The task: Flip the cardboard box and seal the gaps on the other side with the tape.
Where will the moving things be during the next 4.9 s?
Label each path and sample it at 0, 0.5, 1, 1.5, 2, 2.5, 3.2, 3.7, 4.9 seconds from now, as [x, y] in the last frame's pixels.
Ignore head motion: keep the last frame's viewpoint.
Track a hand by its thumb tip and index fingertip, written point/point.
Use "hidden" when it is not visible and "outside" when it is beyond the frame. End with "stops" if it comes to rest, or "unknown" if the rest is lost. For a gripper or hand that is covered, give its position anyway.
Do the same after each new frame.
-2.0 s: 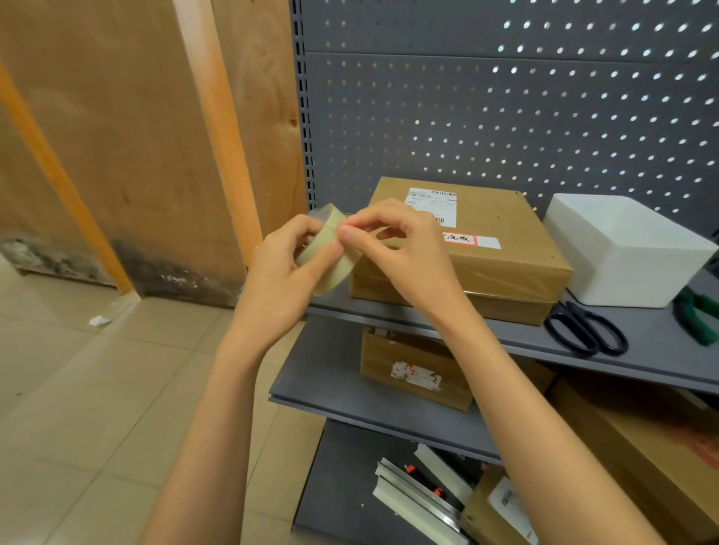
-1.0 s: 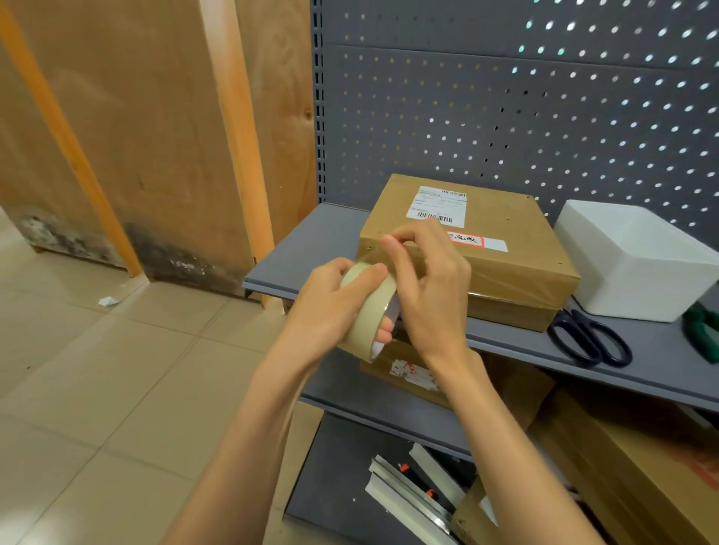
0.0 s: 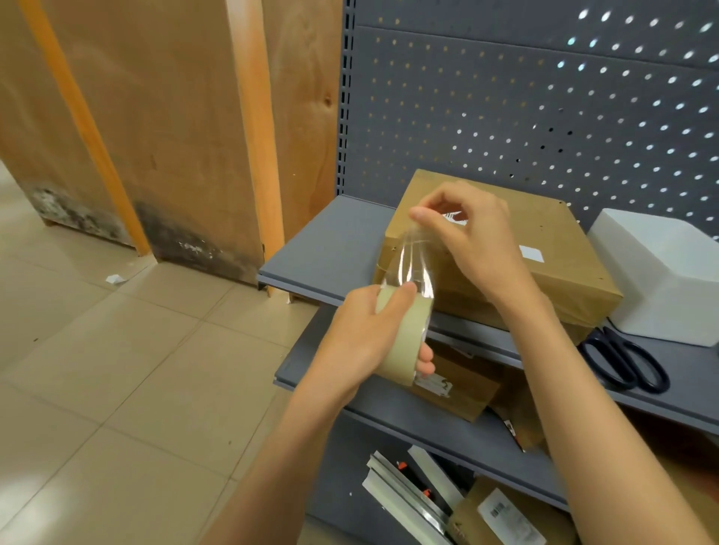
roll of clear packing tape: [402, 335] [393, 312] [392, 309] [390, 314] [386, 345] [382, 338] stops
left hand: [417, 281]/[426, 305] [412, 258]/[423, 287] [409, 259]/[419, 287] [402, 264]/[409, 285] [395, 289]/[393, 319] [388, 279]/[376, 273] [377, 278]/[372, 278] stops
right hand: [411, 206]/[416, 217] [397, 201]/[402, 213] [397, 206]/[408, 174] [393, 235]/[390, 226] [393, 235]/[390, 230] [394, 231]/[387, 214] [395, 230]/[387, 216] [395, 230]/[391, 221] [607, 343]/[627, 353]

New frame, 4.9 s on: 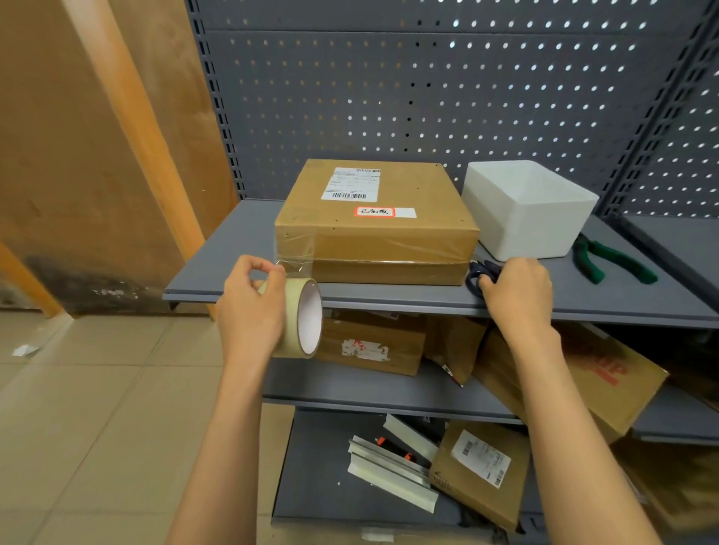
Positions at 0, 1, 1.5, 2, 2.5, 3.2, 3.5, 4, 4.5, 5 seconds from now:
roll of clear packing tape: [294, 318] [294, 318] [293, 318] [292, 317] [289, 321] [300, 308] [317, 305] [313, 304] [237, 238] [222, 234]
dark-handled scissors: [484, 275] [379, 271] [363, 282] [352, 278] [349, 285] [440, 203] [497, 232] [484, 273] stops
left hand: [273, 263]/[274, 271] [272, 264]/[278, 268] [270, 264]/[282, 264] [273, 261]/[283, 263] [271, 267]/[281, 269] [278, 257]/[291, 258] [297, 251]/[308, 253] [307, 240]/[314, 237] [204, 176]/[233, 183] [223, 222]/[222, 205]
right hand: [486, 273]/[503, 276] [362, 294]/[395, 273] [353, 297]/[377, 286] [340, 292]/[364, 289] [338, 301]/[363, 297] [430, 213]/[440, 212] [503, 240]/[505, 244] [488, 275]/[499, 274] [497, 214]/[489, 202] [414, 200]/[406, 192]

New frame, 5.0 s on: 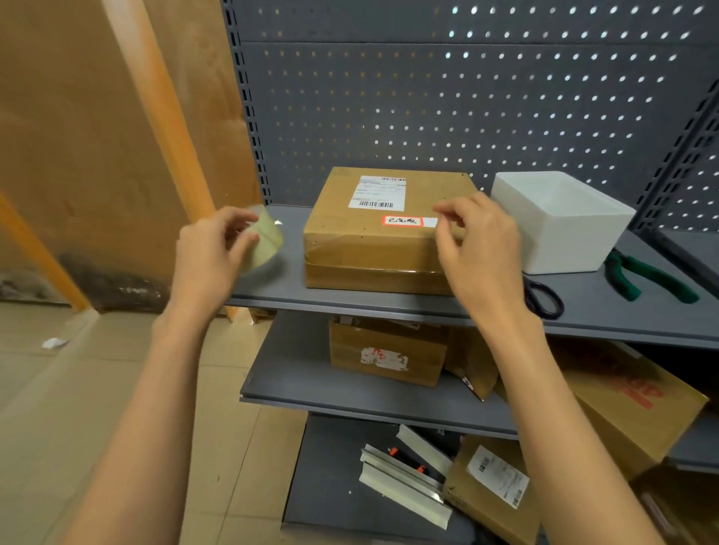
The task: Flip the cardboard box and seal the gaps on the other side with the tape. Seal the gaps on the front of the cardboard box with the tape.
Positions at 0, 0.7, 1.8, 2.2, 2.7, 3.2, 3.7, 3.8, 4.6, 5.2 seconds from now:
roll of clear packing tape: [254, 239] [236, 251] [236, 251] [236, 251] [236, 251] [236, 251] [250, 254] [250, 238] [328, 264] [343, 300]
left hand: [254, 228]/[254, 211] [312, 211]/[321, 188] [320, 250]/[326, 212] [317, 257]/[322, 211] [323, 247]/[333, 211] [289, 245]/[297, 197] [252, 246]/[247, 249] [247, 225]/[243, 224] [335, 241]/[341, 241] [350, 279]/[353, 277]
right hand: [445, 211]/[436, 203] [329, 205]/[319, 191] [326, 253]/[326, 215] [314, 235]/[321, 220] [335, 252]/[341, 213] [347, 239]/[348, 205] [387, 224]/[376, 217] [372, 222]/[361, 214] [352, 228]/[343, 216] [359, 272]/[356, 265]

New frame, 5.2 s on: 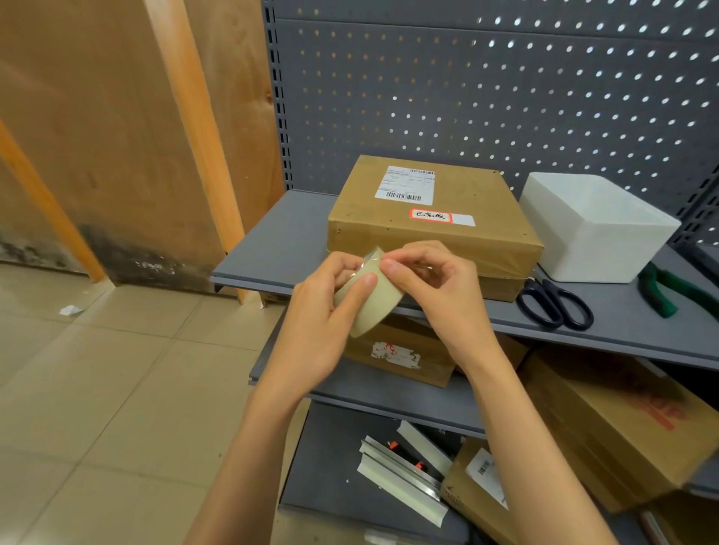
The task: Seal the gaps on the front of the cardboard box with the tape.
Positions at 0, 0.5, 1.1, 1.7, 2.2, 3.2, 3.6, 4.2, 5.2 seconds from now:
roll of clear packing tape: [370, 294] [371, 308] [382, 308] [397, 298] [388, 295] [383, 312] stops
left hand: [377, 272]/[378, 270] [401, 276]/[377, 272] [415, 277]/[405, 279] [410, 251]/[418, 265] [399, 250]/[409, 266] [396, 266]/[385, 281] [387, 254]/[367, 256] [372, 257]/[368, 259] [368, 257]/[374, 264]
right hand: [385, 266]/[382, 259] [397, 251]/[399, 259] [401, 221]/[397, 232] [380, 198]/[382, 203] [374, 206]/[384, 205] [378, 230]/[373, 212] [379, 230]/[373, 211] [379, 228]/[374, 209] [398, 221]/[392, 195]

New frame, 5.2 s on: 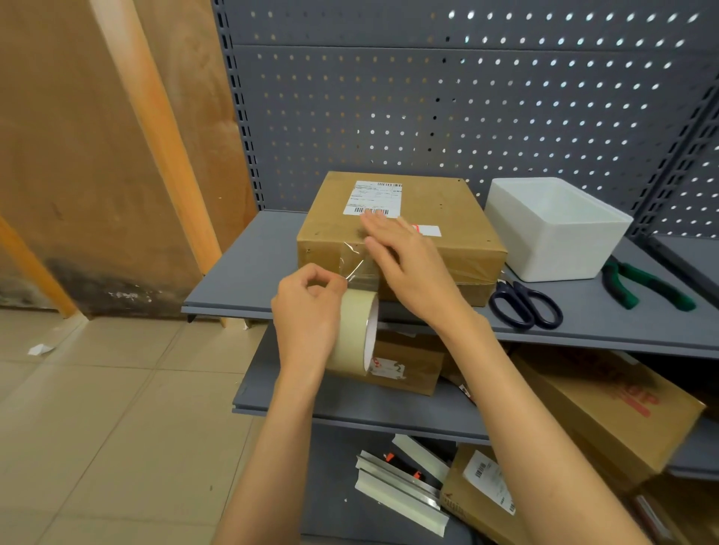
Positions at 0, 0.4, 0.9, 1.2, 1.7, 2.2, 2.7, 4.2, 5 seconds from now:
roll of clear packing tape: [352, 331] [353, 333] [355, 334] [356, 333] [357, 334] [355, 331] [355, 332] [326, 299] [234, 271]
dark-handled scissors: [519, 300] [519, 300] [534, 283] [484, 252] [475, 312] [423, 305] [425, 307] [512, 301] [525, 305]
left hand: [339, 275]/[346, 281] [341, 276]/[347, 277] [341, 276]/[347, 278] [339, 275]/[343, 277] [338, 276]/[340, 276] [339, 275]/[346, 276] [336, 277]/[345, 279] [309, 246]/[323, 251] [250, 262]/[244, 268]
right hand: [366, 237]/[359, 212] [537, 275]/[533, 270] [539, 283]/[554, 291] [463, 268]/[484, 250] [448, 336]/[475, 310] [405, 321]/[430, 307] [409, 322]/[433, 317] [521, 294]/[525, 293] [436, 243]/[429, 234]

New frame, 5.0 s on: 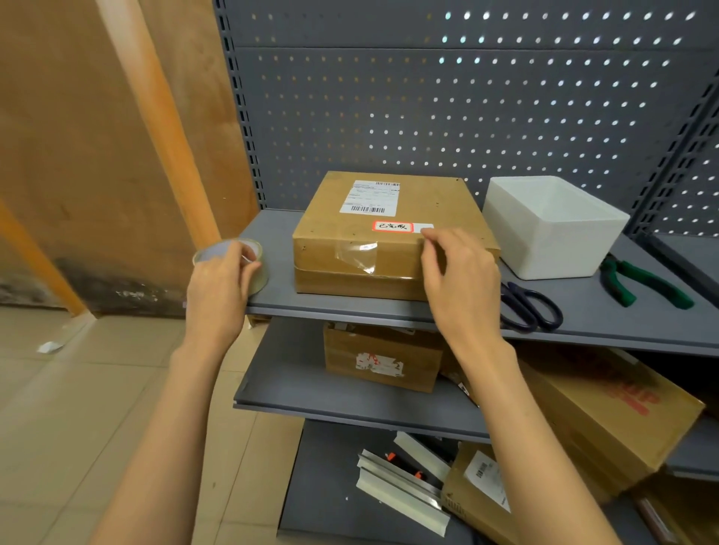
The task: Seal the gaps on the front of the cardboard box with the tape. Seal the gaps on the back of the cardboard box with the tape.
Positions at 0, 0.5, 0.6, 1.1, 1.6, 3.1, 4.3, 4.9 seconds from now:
roll of clear packing tape: [234, 267] [228, 268] [228, 268] [228, 268] [228, 268] [233, 260] [511, 319] [463, 306]
left hand: [249, 259]/[243, 265] [349, 228]/[357, 220] [351, 234]/[359, 225] [344, 254]/[344, 217] [343, 254]/[346, 218] [244, 263]/[230, 262] [531, 313]/[514, 316] [498, 313]/[477, 313]
right hand: [430, 240]/[424, 231] [358, 223]/[351, 217] [359, 232]/[354, 224] [363, 256]/[364, 223] [352, 252]/[353, 227] [441, 260]/[438, 252] [492, 277]/[481, 265] [468, 277]/[461, 268]

